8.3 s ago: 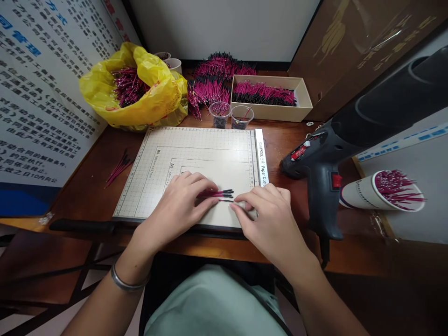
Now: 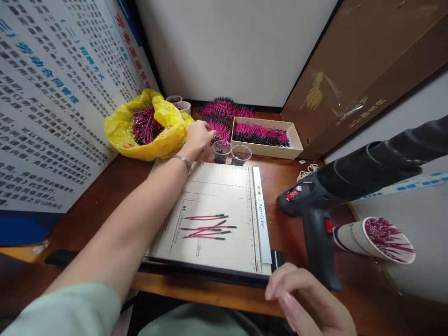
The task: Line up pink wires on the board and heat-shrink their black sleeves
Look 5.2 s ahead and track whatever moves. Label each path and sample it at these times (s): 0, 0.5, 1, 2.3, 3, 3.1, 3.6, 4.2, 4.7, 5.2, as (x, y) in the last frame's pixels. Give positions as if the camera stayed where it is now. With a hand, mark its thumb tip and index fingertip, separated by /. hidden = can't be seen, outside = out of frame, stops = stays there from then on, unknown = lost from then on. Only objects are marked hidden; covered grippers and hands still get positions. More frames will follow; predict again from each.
bunch of pink wires with black sleeves: (208, 228) (210, 231) (213, 238) (237, 237) (232, 234) (237, 237) (234, 234) (244, 237) stops
left hand: (215, 130)/(212, 132) (208, 229)/(212, 218) (210, 244)/(212, 227) (247, 264)/(246, 229) (254, 264)/(254, 232) (252, 267)/(247, 229) (254, 268)/(255, 236) (248, 254)/(248, 224) (240, 237)/(247, 221) (250, 259)/(249, 227)
right hand: (277, 282)/(272, 298) (238, 246)/(236, 229) (236, 246)/(231, 229) (257, 235)/(258, 212) (259, 238)/(259, 214) (257, 238)/(258, 214) (261, 239)/(258, 214) (257, 237)/(249, 215) (264, 239)/(257, 233) (262, 238)/(264, 243)

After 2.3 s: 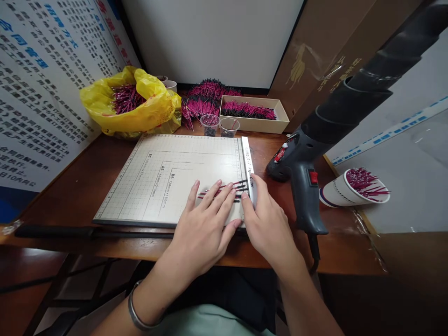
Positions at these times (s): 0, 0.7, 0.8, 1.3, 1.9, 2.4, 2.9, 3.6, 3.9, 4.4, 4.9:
bunch of pink wires with black sleeves: (227, 190) (223, 190) (228, 190) (225, 190) (235, 190) (237, 191) (234, 191) (239, 191) (208, 184) (200, 184) (200, 182)
left hand: (239, 217)/(237, 189) (246, 216)/(245, 190) (244, 216)/(238, 187) (246, 219)/(246, 194) (239, 206)/(239, 182) (231, 195)/(239, 183) (242, 211)/(241, 188) (242, 212)/(240, 185) (208, 203)/(212, 178) (195, 189)/(199, 190) (195, 190)/(198, 195)
right hand: (248, 192)/(249, 177) (250, 194)/(251, 179) (249, 194)/(249, 179) (252, 195)/(250, 178) (248, 194)/(241, 180) (255, 193)/(248, 192) (253, 193)/(255, 199) (252, 196)/(252, 183) (247, 196)/(251, 183) (209, 226)/(215, 191) (206, 238)/(215, 196)

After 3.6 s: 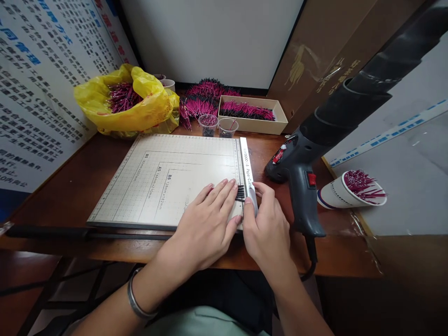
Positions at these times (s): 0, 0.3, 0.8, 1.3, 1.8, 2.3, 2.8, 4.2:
bunch of pink wires with black sleeves: (237, 193) (206, 186) (197, 185) (198, 184) (192, 184) stops
pink wire with black sleeve: hidden hidden hidden (198, 194) (197, 204) (197, 204) (197, 205) (196, 208)
left hand: (240, 214)/(238, 186) (206, 205)/(209, 179) (192, 191)/(196, 192) (192, 192)/(196, 196) (193, 200)/(194, 206) (193, 201)/(196, 206) (194, 201)/(197, 206) (194, 204)/(195, 211)
right hand: (250, 198)/(250, 185) (245, 198)/(249, 185) (205, 229)/(213, 193) (203, 241)/(212, 198) (208, 238)/(211, 208) (210, 237)/(211, 209) (208, 238)/(210, 209) (210, 240)/(209, 212)

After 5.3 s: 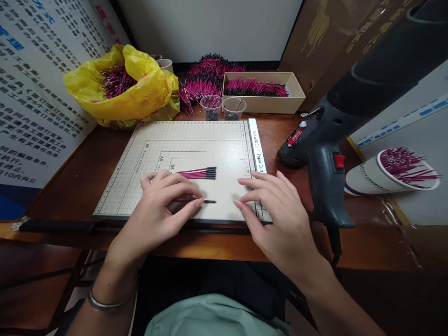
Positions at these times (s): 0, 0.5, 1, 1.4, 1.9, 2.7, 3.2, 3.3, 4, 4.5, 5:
bunch of pink wires with black sleeves: (197, 174) (197, 174) (197, 174) (207, 173) (201, 172) stops
left hand: (200, 198)/(200, 202) (200, 201)/(198, 206) (200, 186)/(198, 192) (203, 174)/(202, 181) (201, 188)/(200, 195) (202, 187)/(201, 194) (201, 187)/(202, 194) (201, 187)/(202, 194) (202, 192)/(200, 195) stops
right hand: (239, 199)/(239, 203) (227, 198)/(233, 184) (209, 217)/(226, 184) (199, 234)/(221, 183) (201, 237)/(218, 192) (201, 236)/(217, 194) stops

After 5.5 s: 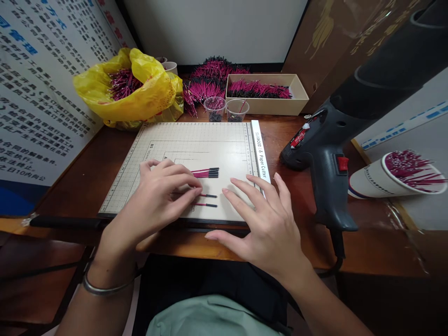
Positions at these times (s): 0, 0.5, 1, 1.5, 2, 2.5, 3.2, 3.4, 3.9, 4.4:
left hand: (201, 188)/(199, 194) (218, 37)/(200, 72) (218, 170)/(211, 173) (206, 175)/(204, 180) (204, 178)/(202, 183) (204, 183)/(203, 188) (205, 184)/(204, 188) (205, 184)/(204, 187) (206, 185)/(205, 188) (205, 188)/(204, 192)
right hand: (206, 230)/(222, 192) (204, 226)/(227, 182) (208, 222)/(229, 179) (208, 222)/(224, 179) (209, 225)/(223, 183) (211, 226)/(221, 189) (211, 223)/(220, 188) (212, 223)/(220, 188) (211, 224)/(220, 188) (211, 228)/(222, 189)

